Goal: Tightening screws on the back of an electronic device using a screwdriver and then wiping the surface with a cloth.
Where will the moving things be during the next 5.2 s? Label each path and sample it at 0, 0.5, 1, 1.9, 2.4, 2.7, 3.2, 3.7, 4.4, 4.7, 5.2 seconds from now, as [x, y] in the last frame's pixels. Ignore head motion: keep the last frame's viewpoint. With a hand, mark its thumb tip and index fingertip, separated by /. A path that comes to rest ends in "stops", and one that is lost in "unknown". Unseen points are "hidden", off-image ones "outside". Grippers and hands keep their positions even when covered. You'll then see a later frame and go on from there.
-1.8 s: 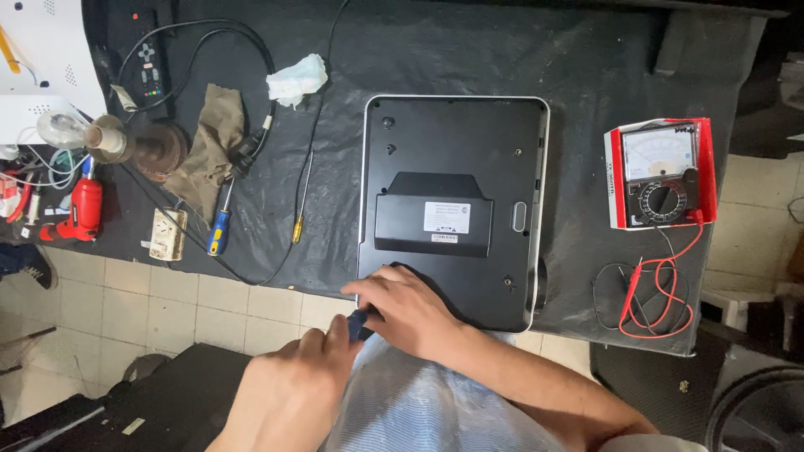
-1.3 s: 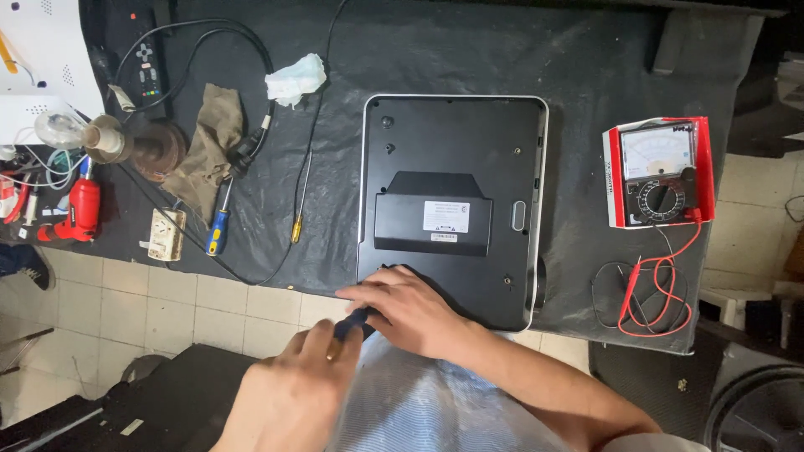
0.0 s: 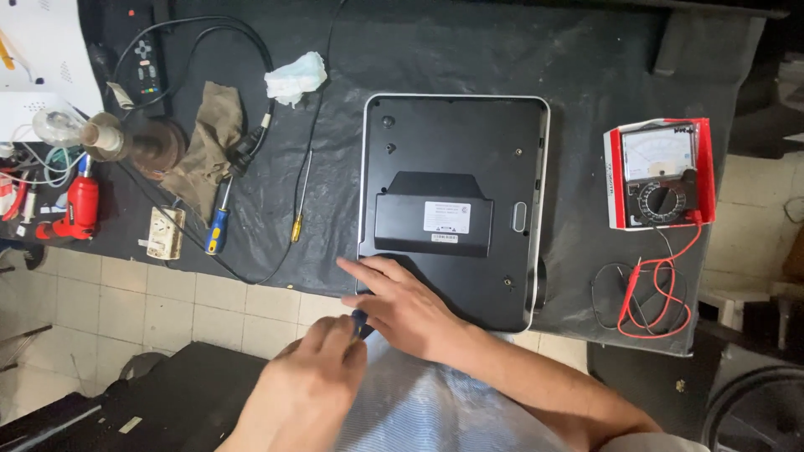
large blue and yellow screwdriver: [359, 324] [357, 328] [361, 329] [357, 330] [362, 326] [356, 325] [323, 348] [330, 329] [350, 330] [339, 336] hidden
left hand: [335, 369]/[349, 344] [337, 373]/[350, 335] [353, 366]/[346, 313] [373, 363]/[335, 311] [356, 356]/[342, 324] [338, 363]/[375, 304] [329, 319]/[328, 257] [284, 300]/[289, 263] [261, 299]/[268, 264] [260, 338]/[266, 303] [348, 363]/[358, 368]
right hand: [365, 308]/[351, 309] [365, 310]/[363, 322] [366, 309]/[366, 313] [365, 328]/[356, 313] [372, 317]/[347, 294] [367, 324]/[356, 313] [344, 377]/[310, 343] [313, 344]/[365, 362] [349, 337]/[390, 383] [331, 357]/[385, 317] [355, 331]/[354, 305]

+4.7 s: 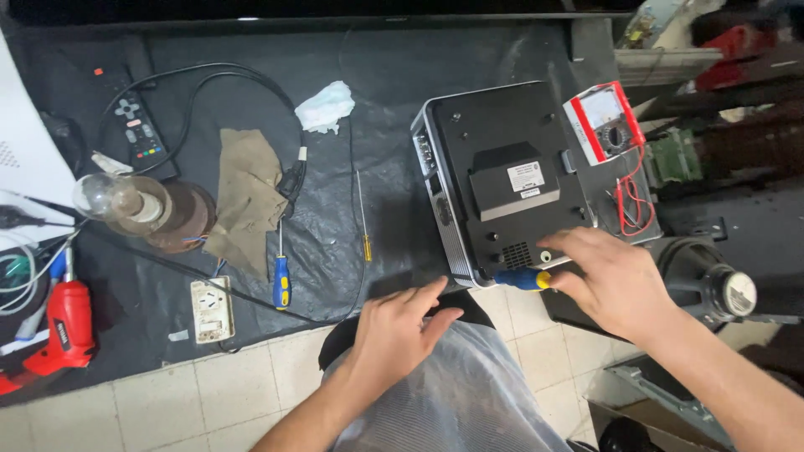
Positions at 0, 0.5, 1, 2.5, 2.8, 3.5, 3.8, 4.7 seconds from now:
large blue and yellow screwdriver: [521, 279] hidden hidden [508, 262] [513, 261] [526, 260] [558, 259] [531, 262]
left hand: [458, 314]/[444, 283] [529, 302]/[532, 307] [531, 298]/[549, 308] [494, 302]/[508, 298] [525, 286]/[512, 250] [519, 306]/[529, 300] [561, 281]/[562, 300] [536, 277]/[529, 293]
right hand: [547, 283]/[544, 249] [519, 277]/[498, 262] [499, 266]/[500, 272] [502, 271]/[503, 268] [505, 268]/[508, 267] [511, 278]/[504, 265] [515, 276]/[504, 265] [512, 271]/[504, 265]

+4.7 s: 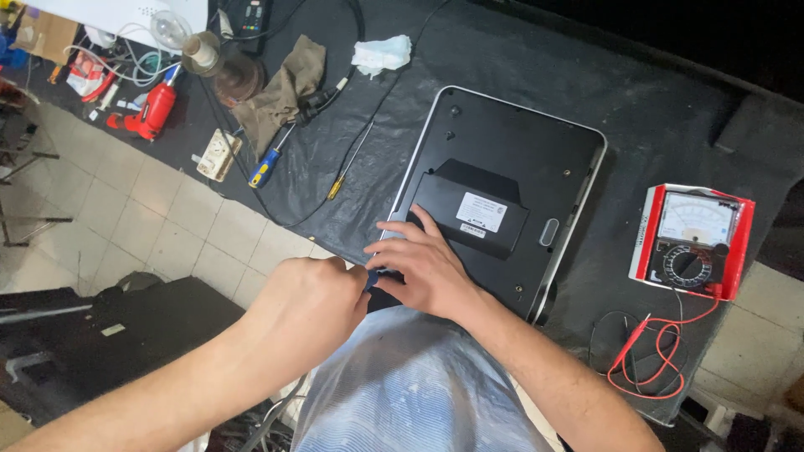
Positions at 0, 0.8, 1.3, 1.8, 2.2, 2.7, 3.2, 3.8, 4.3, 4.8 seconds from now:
large blue and yellow screwdriver: [373, 279] [366, 282] [363, 281] [363, 280] [359, 284] [362, 280] [365, 280] [381, 278] [261, 256] [286, 181]
left hand: [363, 292]/[341, 297] [378, 309]/[346, 276] [372, 302]/[332, 265] [372, 303]/[335, 268] [355, 324]/[351, 267] [368, 314]/[346, 262] [374, 303]/[344, 266] [340, 302]/[360, 300] [226, 268]/[231, 239] [259, 191]/[252, 173]

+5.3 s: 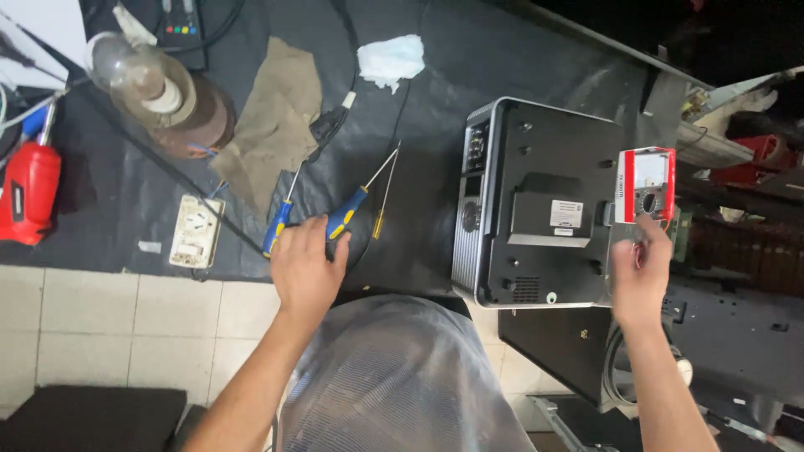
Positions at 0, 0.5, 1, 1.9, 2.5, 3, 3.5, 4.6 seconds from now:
black and silver projector: [540, 205] [536, 209] [633, 140] [547, 209] [531, 214] [529, 216] [529, 216] [527, 201]
left hand: [349, 233]/[333, 218] [494, 176]/[468, 200] [524, 165]/[517, 136] [512, 206]/[499, 175] [489, 212]/[472, 179] [469, 81]/[480, 90] [465, 69]/[487, 87] [460, 54]/[487, 83]
right hand: [612, 246]/[631, 225] [632, 193]/[595, 203] [745, 196]/[689, 156] [654, 209]/[628, 167] [641, 231]/[619, 192] [531, 117]/[535, 95] [514, 93]/[507, 88] [496, 117]/[513, 87]

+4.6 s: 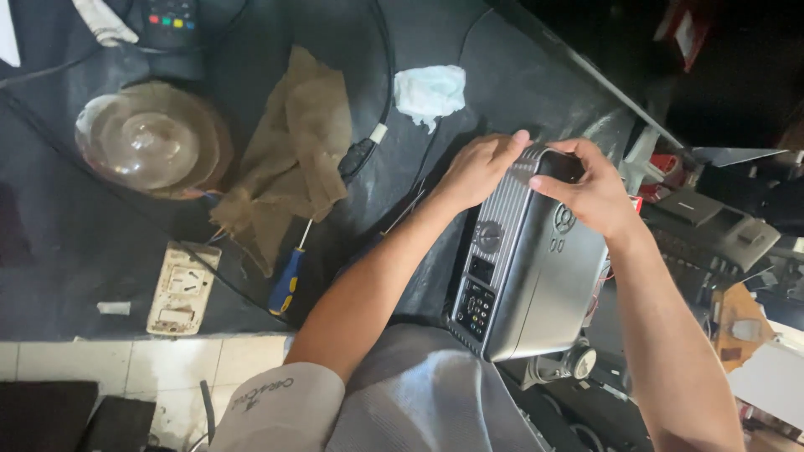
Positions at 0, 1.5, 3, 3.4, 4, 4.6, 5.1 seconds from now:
black and silver projector: [534, 251] [540, 257] [544, 265] stops
brown cloth: [291, 157] [291, 157] [291, 157] [291, 157] [306, 141] [544, 208] [582, 247]
left hand: [527, 126]/[531, 144] [551, 174]/[531, 153] [445, 325]/[440, 332] [361, 354]/[358, 343] [337, 194]/[302, 179] [573, 253]/[555, 210] [589, 284]/[616, 258]
right hand: [533, 181]/[551, 149] [614, 257]/[613, 244] outside outside outside [575, 360]/[587, 339] [563, 349]/[576, 304]

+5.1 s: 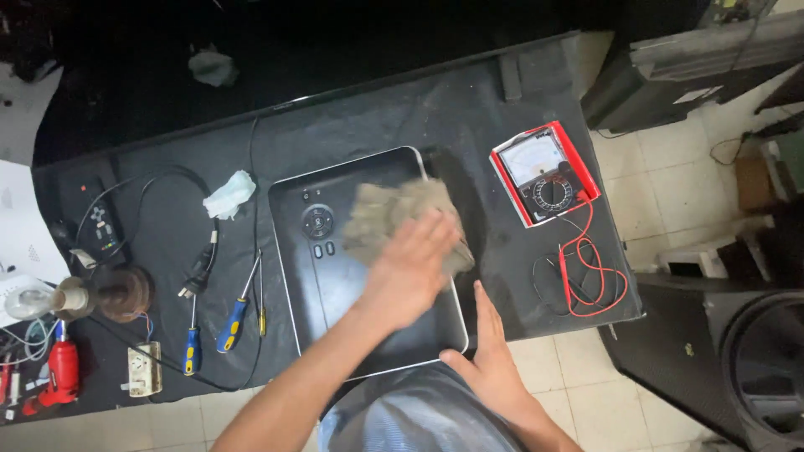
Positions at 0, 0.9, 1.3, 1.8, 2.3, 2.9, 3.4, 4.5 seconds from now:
brown cloth: [404, 223] [298, 191] [365, 349] [358, 308] [358, 327] [310, 198] [306, 227] [324, 210]
left hand: [439, 258]/[447, 215] [338, 217]/[325, 181] [404, 375]/[399, 327] [399, 298]/[381, 260] [386, 338]/[361, 293] [299, 184]/[273, 167] [299, 225]/[273, 197] [357, 220]/[344, 177]
right hand: [440, 348]/[477, 285] [501, 313]/[485, 272] [498, 317]/[487, 276] [485, 315]/[473, 274] [503, 295]/[491, 260] [488, 281]/[477, 246] [456, 309]/[461, 275] [469, 344]/[471, 319]

